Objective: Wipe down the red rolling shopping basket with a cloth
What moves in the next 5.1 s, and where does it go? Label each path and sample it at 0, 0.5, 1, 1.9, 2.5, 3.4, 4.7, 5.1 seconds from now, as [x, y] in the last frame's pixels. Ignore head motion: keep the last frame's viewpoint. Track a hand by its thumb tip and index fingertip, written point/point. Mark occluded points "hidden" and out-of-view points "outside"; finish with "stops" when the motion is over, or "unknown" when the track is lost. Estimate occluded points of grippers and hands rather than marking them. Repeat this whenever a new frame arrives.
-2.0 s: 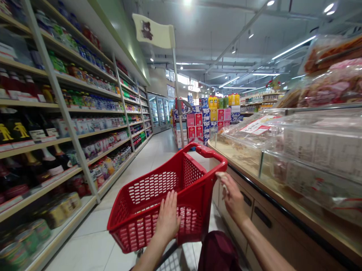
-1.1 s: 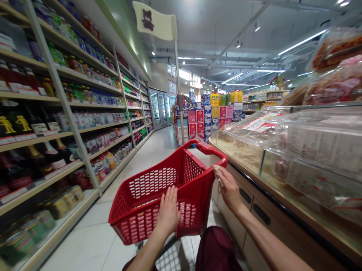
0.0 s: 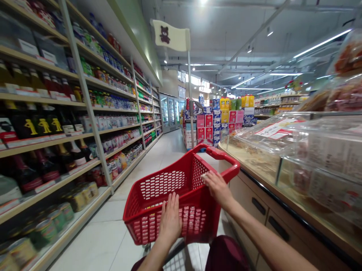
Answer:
small white cloth: [205, 178] [213, 174] [195, 190] [146, 212] [152, 210] [146, 207] [189, 195] [177, 197]
right hand: [209, 183]/[202, 179] [211, 179]/[206, 174] [196, 186]/[194, 175] [193, 196]/[191, 190] [197, 194]/[195, 189] [209, 186]/[208, 181] [213, 187]/[209, 178] [213, 186]/[209, 180]

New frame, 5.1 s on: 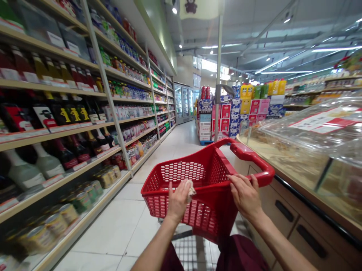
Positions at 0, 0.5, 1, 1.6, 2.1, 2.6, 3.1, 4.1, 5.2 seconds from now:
small white cloth: [191, 190] [168, 192] [148, 194] [171, 192] [183, 190] [177, 191] [175, 192] [180, 189] [188, 191]

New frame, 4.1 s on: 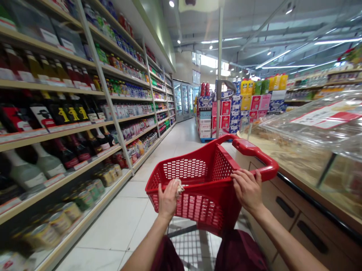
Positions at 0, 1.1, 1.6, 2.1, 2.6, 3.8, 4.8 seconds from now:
small white cloth: [179, 187] [187, 189] [181, 188] [183, 190] [205, 187] [235, 176] [222, 177]
left hand: [180, 191]/[184, 182] [178, 193]/[183, 183] [170, 193]/[178, 184] [175, 192]/[182, 183] [200, 189]/[206, 178] [188, 199]/[192, 185] [192, 201]/[193, 185]
right hand: [235, 180]/[230, 177] [238, 180]/[232, 176] [239, 180]/[233, 176] [241, 180]/[236, 175] [236, 177]/[232, 171] [240, 177]/[232, 170] [224, 184]/[219, 180]

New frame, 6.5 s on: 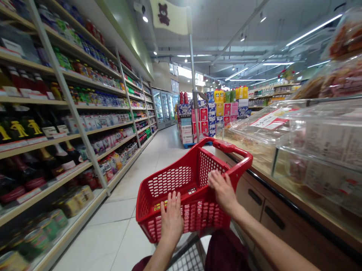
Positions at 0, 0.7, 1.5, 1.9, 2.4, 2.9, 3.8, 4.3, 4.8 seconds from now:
red rolling shopping basket: [190, 189] [191, 189] [192, 190] [192, 191] [192, 189] [192, 190] [193, 190] [186, 190] [183, 186]
small white cloth: [210, 178] [228, 165] [216, 172] [211, 178] [215, 172] [201, 184] [195, 192] [199, 180] [196, 177]
left hand: [180, 213]/[179, 193] [181, 213]/[179, 194] [181, 214]/[180, 194] [182, 213]/[180, 194] [182, 213]/[180, 194] [181, 213]/[180, 194] [181, 214]/[180, 195] [163, 219]/[164, 202] [162, 222]/[161, 203]
right hand: [217, 182]/[210, 175] [228, 172]/[225, 164] [221, 177]/[216, 170] [217, 182]/[209, 174] [215, 183]/[209, 175] [208, 190]/[199, 182] [203, 193]/[196, 185] [203, 181]/[198, 175] [197, 186]/[191, 179]

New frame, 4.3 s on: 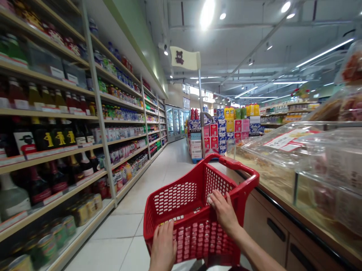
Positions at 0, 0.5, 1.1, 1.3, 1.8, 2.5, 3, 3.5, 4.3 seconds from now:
red rolling shopping basket: [197, 209] [193, 204] [192, 197] [190, 196] [191, 193] [189, 192] [188, 195] [186, 191] [186, 191]
small white cloth: [210, 199] [207, 195] [197, 218] [203, 207] [199, 221] [198, 220] [199, 241] [208, 219] [218, 218]
left hand: [171, 240]/[173, 220] [171, 243]/[170, 221] [179, 245]/[181, 224] [186, 245]/[186, 225] [188, 243]/[188, 221] [176, 236]/[184, 220] [175, 236]/[182, 219] [173, 237]/[181, 220] [183, 246]/[188, 222]
right hand: [215, 201]/[209, 194] [208, 206]/[202, 198] [203, 229]/[196, 220] [207, 218]/[201, 210] [204, 231]/[198, 219] [201, 234]/[193, 225] [205, 248]/[197, 238] [217, 236]/[208, 224] [229, 235]/[220, 221]

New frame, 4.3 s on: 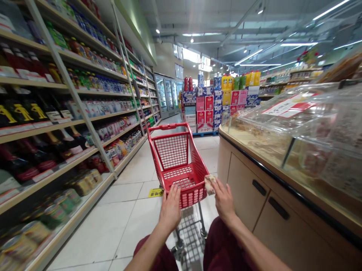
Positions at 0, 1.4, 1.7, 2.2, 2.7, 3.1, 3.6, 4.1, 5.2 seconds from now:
red rolling shopping basket: [178, 163] [181, 160] [179, 160] [179, 159] [180, 156] [180, 155] stops
small white cloth: [209, 184] [206, 176] [201, 177] [200, 182] [200, 179] [195, 173] [185, 175] [198, 173] [205, 168]
left hand: [176, 208]/[180, 189] [182, 200]/[184, 186] [178, 200]/[182, 185] [177, 199]/[182, 185] [177, 194]/[181, 181] [176, 193]/[179, 180] stops
right hand: [218, 196]/[210, 186] [207, 185]/[200, 180] [203, 186]/[196, 180] [203, 181]/[198, 176] [202, 182]/[199, 175] [200, 178]/[195, 172] [192, 180]/[187, 174] [199, 178]/[194, 170] [203, 175]/[198, 171]

